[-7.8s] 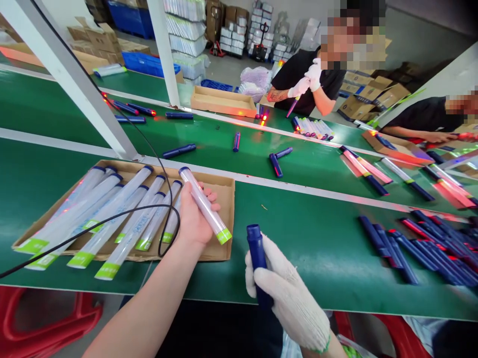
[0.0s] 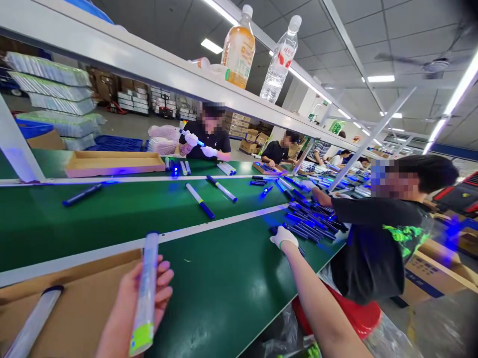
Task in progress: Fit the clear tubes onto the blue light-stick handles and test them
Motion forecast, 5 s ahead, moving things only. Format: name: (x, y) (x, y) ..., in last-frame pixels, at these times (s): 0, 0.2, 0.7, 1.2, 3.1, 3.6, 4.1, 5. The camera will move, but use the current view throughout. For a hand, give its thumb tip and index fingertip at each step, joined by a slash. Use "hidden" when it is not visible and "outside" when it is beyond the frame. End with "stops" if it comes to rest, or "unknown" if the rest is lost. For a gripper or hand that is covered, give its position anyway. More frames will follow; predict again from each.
clear tube with green end: (146, 292) (181, 322) (154, 325) (34, 337) (101, 307) (166, 202) (236, 205) (236, 205)
blue light-stick handle: (278, 235) (275, 242) (214, 286) outside hidden (192, 215) (252, 211) (252, 211)
clear tube with green end: (34, 323) (34, 323) (34, 323) (34, 323) (34, 323) outside outside (4, 345)
left hand: (155, 267)/(158, 264) (189, 286)/(197, 284) (170, 285)/(185, 285) (100, 273)/(106, 270) (113, 302)/(162, 277) outside/(35, 345) (4, 287)/(16, 289) (55, 276)/(78, 265)
right hand: (272, 238)/(276, 235) (269, 238)/(272, 236) (216, 289)/(225, 275) outside/(159, 351) (161, 321)/(169, 280) (174, 215)/(181, 213) (161, 244)/(165, 245) outside/(147, 348)

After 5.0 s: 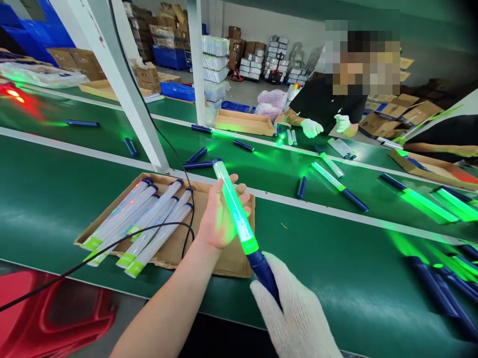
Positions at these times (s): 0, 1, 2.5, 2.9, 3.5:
clear tube with green end: (235, 206) (247, 204) (327, 152) (340, 165) (340, 165)
blue light-stick handle: (267, 279) (282, 275) (349, 182) (366, 198) (366, 198)
clear tube with green end: (159, 240) (159, 240) (156, 217) (159, 183) (248, 212)
blue light-stick handle: hidden (244, 174) (244, 174) (256, 207) (287, 288)
left hand: (224, 179)/(236, 178) (224, 172)/(242, 187) (167, 219)/(171, 218) (161, 181)/(165, 177) (236, 181)/(245, 187)
right hand: (258, 283)/(259, 259) (269, 282)/(264, 259) (305, 177)/(311, 179) unknown

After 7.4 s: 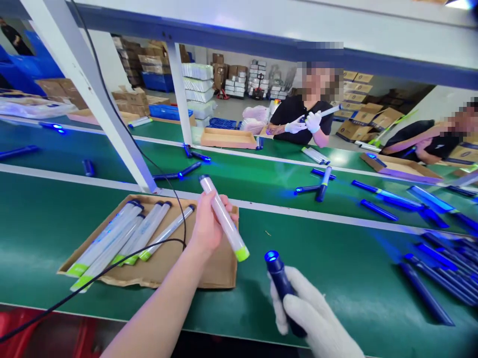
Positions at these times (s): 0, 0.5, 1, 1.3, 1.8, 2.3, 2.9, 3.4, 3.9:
clear tube with green end: (224, 217) (201, 229) (195, 224) (201, 226) (336, 250) (271, 228) (302, 175) (302, 184) (302, 184)
blue light-stick handle: (285, 292) (260, 289) (242, 287) (241, 281) hidden hidden (299, 196) (304, 203) (304, 203)
clear tube with green end: (168, 233) (168, 233) (168, 233) (168, 233) (168, 233) (168, 233) (162, 228) (207, 225) (212, 222)
blue light-stick handle: (166, 177) (166, 177) (166, 177) (166, 177) (166, 177) (166, 177) (166, 177) (199, 223) (242, 281)
left hand: (219, 191)/(218, 199) (210, 203)/(215, 211) (207, 198)/(215, 206) (211, 199)/(218, 210) (348, 271)/(329, 239) (296, 246)/(293, 231) (182, 214)/(176, 217) (198, 196)/(204, 201) (193, 195)/(208, 193)

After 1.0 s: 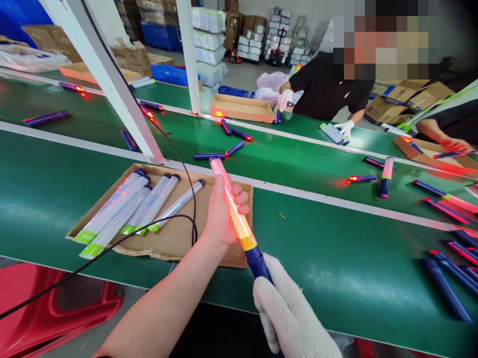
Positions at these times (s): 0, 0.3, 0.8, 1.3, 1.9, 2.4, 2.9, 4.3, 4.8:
clear tube with green end: (233, 203) (246, 207) (453, 260) (384, 222) (340, 150) (347, 159) (347, 159) (347, 159) hidden
blue light-stick handle: (261, 272) (260, 266) hidden hidden (332, 175) (345, 184) (345, 184) hidden hidden
clear tube with green end: (176, 206) (176, 206) (176, 206) (176, 206) (169, 201) (222, 201) (229, 199) (421, 268) (361, 238)
blue light-stick handle: (209, 156) (209, 156) (209, 156) (209, 156) (209, 156) (232, 201) (265, 269) hidden hidden
left hand: (220, 170)/(230, 181) (225, 172)/(233, 185) (467, 292)/(392, 233) (340, 236)/(326, 216) (189, 187)/(183, 189) (209, 167)/(216, 174) (204, 166)/(222, 164) (409, 280)/(382, 244) (348, 247)/(336, 219)

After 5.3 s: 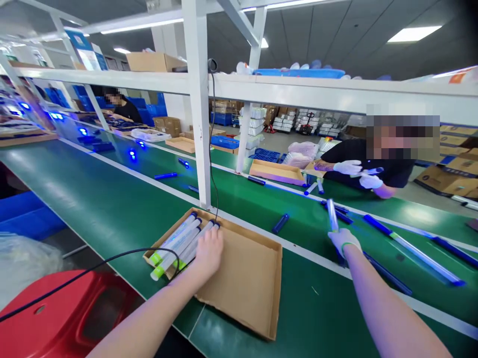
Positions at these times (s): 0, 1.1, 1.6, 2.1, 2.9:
clear tube with green end: (332, 216) (407, 257) stops
blue light-stick handle: (342, 249) (433, 286) stops
clear tube with green end: (202, 244) (246, 249) (284, 251) (287, 252) (278, 254)
blue light-stick handle: (281, 223) (338, 335) (322, 342) (306, 349) (303, 356)
left hand: (217, 247)/(220, 240) (251, 264)/(251, 256) (285, 228)/(284, 240) (280, 229)/(287, 241) (263, 231)/(281, 245)
right hand: (323, 223)/(327, 224) (335, 320)/(316, 310) unknown

